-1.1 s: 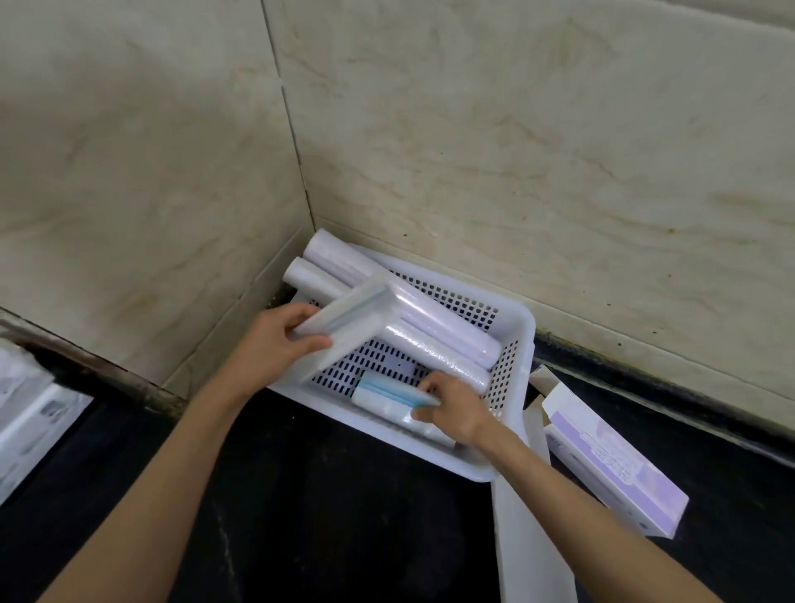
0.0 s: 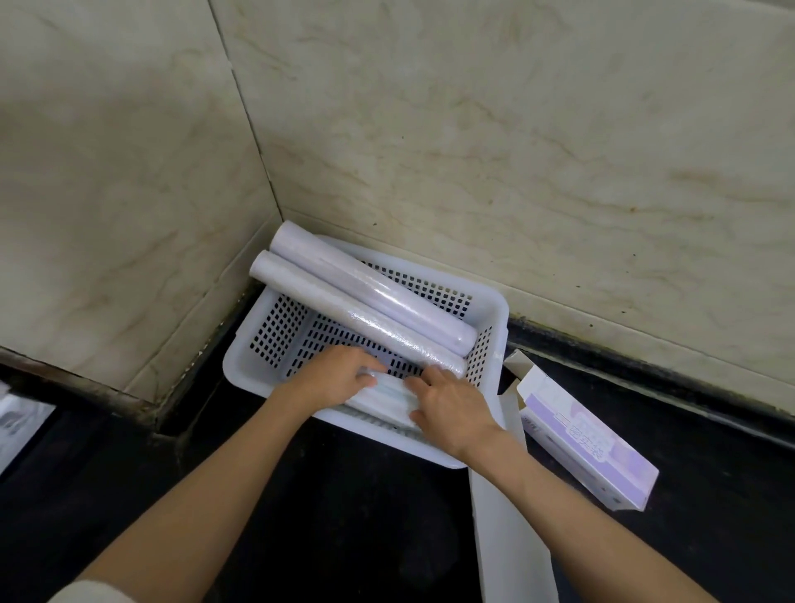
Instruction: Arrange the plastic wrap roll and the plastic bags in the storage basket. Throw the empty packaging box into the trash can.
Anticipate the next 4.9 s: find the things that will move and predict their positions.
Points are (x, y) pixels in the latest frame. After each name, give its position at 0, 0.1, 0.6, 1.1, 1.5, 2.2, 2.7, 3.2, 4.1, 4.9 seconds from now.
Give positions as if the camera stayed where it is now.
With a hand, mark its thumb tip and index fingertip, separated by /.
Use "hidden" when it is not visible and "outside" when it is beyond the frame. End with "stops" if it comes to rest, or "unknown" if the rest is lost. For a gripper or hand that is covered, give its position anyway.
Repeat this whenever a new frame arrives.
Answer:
folded clear plastic bags: (386, 397) (386, 399) (410, 424) (410, 424) (410, 424) (410, 424) (410, 424) hidden hidden hidden
purple and white packaging box: (584, 436) (584, 436) (584, 436) (570, 430) (583, 437) (655, 499) outside outside hidden outside
long flattened plastic wrap box: (511, 526) (511, 526) (511, 526) (511, 526) (513, 530) (533, 534) outside outside hidden outside
left hand: (375, 377)/(386, 365) (372, 380)/(387, 371) (398, 405)/(412, 364) (467, 548)/(567, 538) (498, 567)/(554, 523) (557, 594)/(568, 539) outside outside unknown
right hand: (412, 403)/(408, 375) (415, 406)/(409, 379) (471, 423)/(465, 380) (588, 473)/(611, 417) (596, 482)/(628, 446) (664, 550)/(704, 513) outside unknown

